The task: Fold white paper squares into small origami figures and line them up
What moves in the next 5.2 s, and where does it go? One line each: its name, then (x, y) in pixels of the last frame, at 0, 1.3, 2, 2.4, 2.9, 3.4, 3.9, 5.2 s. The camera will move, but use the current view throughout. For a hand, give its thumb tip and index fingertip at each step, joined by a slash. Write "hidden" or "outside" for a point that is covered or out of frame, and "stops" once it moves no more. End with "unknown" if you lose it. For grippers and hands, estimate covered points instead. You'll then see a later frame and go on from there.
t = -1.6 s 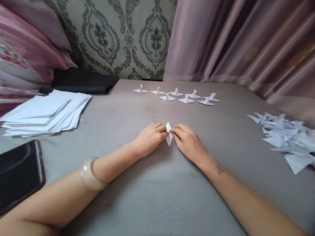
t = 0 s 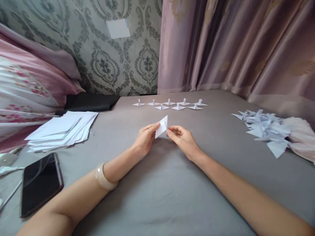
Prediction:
white folded origami paper: (162, 127) (167, 140) (168, 140) (168, 140) (168, 140) (168, 140) (168, 141) (173, 128)
left hand: (161, 124)/(161, 128) (162, 142)/(166, 141) (164, 138)/(163, 141) (163, 139)/(163, 138) (164, 138)/(165, 139) (163, 143)/(167, 143) (162, 141)/(169, 141) (167, 133)/(165, 124)
right hand: (167, 131)/(168, 129) (172, 141)/(169, 142) (171, 137)/(171, 140) (171, 138)/(172, 136) (172, 139)/(170, 137) (176, 143)/(170, 143) (179, 145)/(171, 144) (176, 128)/(174, 128)

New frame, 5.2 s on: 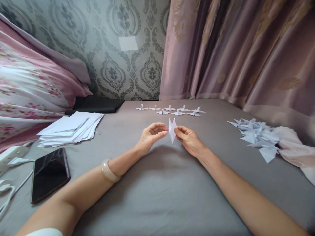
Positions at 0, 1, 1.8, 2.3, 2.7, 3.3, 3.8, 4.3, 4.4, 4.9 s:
white folded origami paper: (172, 130) (170, 132) (168, 134) (167, 134) (167, 135) (166, 134) (164, 132) (165, 131) (166, 131) (168, 135)
left hand: (167, 133)/(165, 126) (167, 132)/(168, 131) (169, 136)/(168, 132) (168, 135)/(165, 131) (168, 134)/(166, 132) (167, 132)/(166, 133) (166, 132)/(165, 133) (167, 131)/(166, 131) (166, 131)/(166, 131) (169, 136)/(170, 135)
right hand: (175, 129)/(174, 130) (173, 131)/(171, 133) (169, 136)/(170, 134) (167, 135)/(168, 133) (169, 135)/(169, 132) (166, 136)/(168, 141) (164, 140)/(167, 143) (167, 141)/(166, 142) (172, 135)/(171, 134) (170, 135)/(171, 135)

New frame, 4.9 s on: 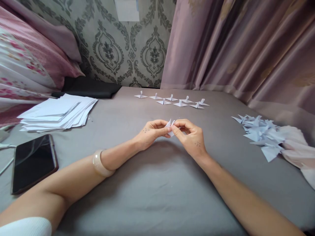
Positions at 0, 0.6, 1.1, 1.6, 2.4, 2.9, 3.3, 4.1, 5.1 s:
white folded origami paper: (171, 128) (172, 129) (171, 130) (172, 130) (172, 133) (170, 131) (166, 130) (165, 138) (165, 136)
left hand: (172, 129)/(173, 128) (174, 131)/(176, 129) (173, 131)/(174, 131) (174, 129)/(175, 130) (174, 130)/(176, 134) (172, 126)/(174, 130) (168, 124)/(169, 126) (160, 133)/(166, 136) (163, 132)/(161, 136)
right hand: (173, 128)/(174, 128) (174, 128)/(176, 131) (173, 126)/(173, 124) (172, 126)/(172, 124) (172, 125)/(174, 129) (172, 123)/(172, 127) (169, 128)/(170, 129) (171, 137)/(166, 135) (169, 134)/(171, 139)

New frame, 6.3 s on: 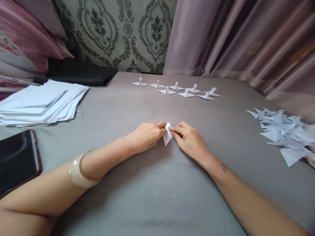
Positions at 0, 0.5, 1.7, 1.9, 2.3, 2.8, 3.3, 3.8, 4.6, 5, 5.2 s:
white folded origami paper: (167, 134) (167, 135) (170, 139) (173, 127) (169, 118) (173, 125) (168, 129) stops
left hand: (161, 134)/(165, 137) (161, 129)/(162, 132) (170, 125)/(166, 127) (167, 112)/(166, 115) (172, 122)/(171, 121) (168, 125)/(170, 126) (166, 134)/(166, 136) (166, 130)/(161, 135) (166, 132)/(160, 135) (164, 130)/(166, 130) (163, 133)/(165, 135)
right hand: (172, 132)/(167, 130) (182, 139)/(170, 138) (174, 132)/(172, 128) (181, 123)/(181, 119) (178, 123)/(180, 118) (178, 125)/(173, 124) (172, 136)/(169, 137) (172, 131)/(172, 135) (170, 130)/(172, 136) (170, 131)/(170, 131) (170, 131)/(165, 129)

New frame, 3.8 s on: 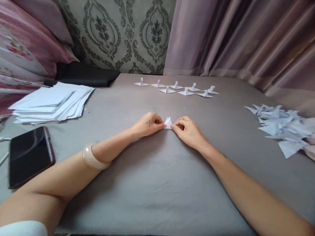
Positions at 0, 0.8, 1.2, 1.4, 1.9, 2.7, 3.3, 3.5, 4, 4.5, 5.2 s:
white folded origami paper: (168, 124) (167, 123) (168, 124) (168, 123) (169, 123) (168, 124) (168, 128) (169, 131) (167, 126) stops
left hand: (166, 125)/(162, 130) (167, 127)/(162, 130) (165, 125)/(167, 125) (164, 128)/(166, 130) (162, 135)/(169, 129) (157, 121)/(162, 122) (167, 131)/(168, 129) (168, 129)/(169, 130) (167, 124)/(166, 123) (165, 124)/(161, 127) (170, 125)/(167, 123)
right hand: (172, 125)/(173, 130) (171, 125)/(173, 131) (171, 126)/(171, 126) (170, 126)/(166, 125) (174, 130)/(167, 128) (181, 129)/(175, 125) (178, 135)/(170, 136) (183, 131)/(176, 133) (171, 125)/(170, 125) (171, 125)/(170, 127) (179, 124)/(175, 121)

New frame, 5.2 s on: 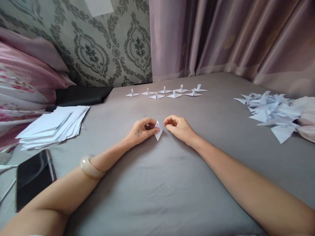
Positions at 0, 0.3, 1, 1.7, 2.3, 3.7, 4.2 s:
white folded origami paper: (158, 131) (159, 131) (157, 132) (157, 133) (157, 133) (154, 129) (153, 126)
left hand: (159, 130)/(157, 128) (160, 129)/(157, 129) (159, 129)/(158, 132) (158, 129)/(159, 131) (159, 131)/(159, 133) (155, 123)/(153, 126) (153, 127)/(151, 119)
right hand: (167, 127)/(164, 125) (166, 130)/(161, 128) (158, 122)/(162, 130) (156, 124)/(160, 130) (159, 128)/(163, 131) (165, 125)/(165, 127) (163, 126)/(164, 130)

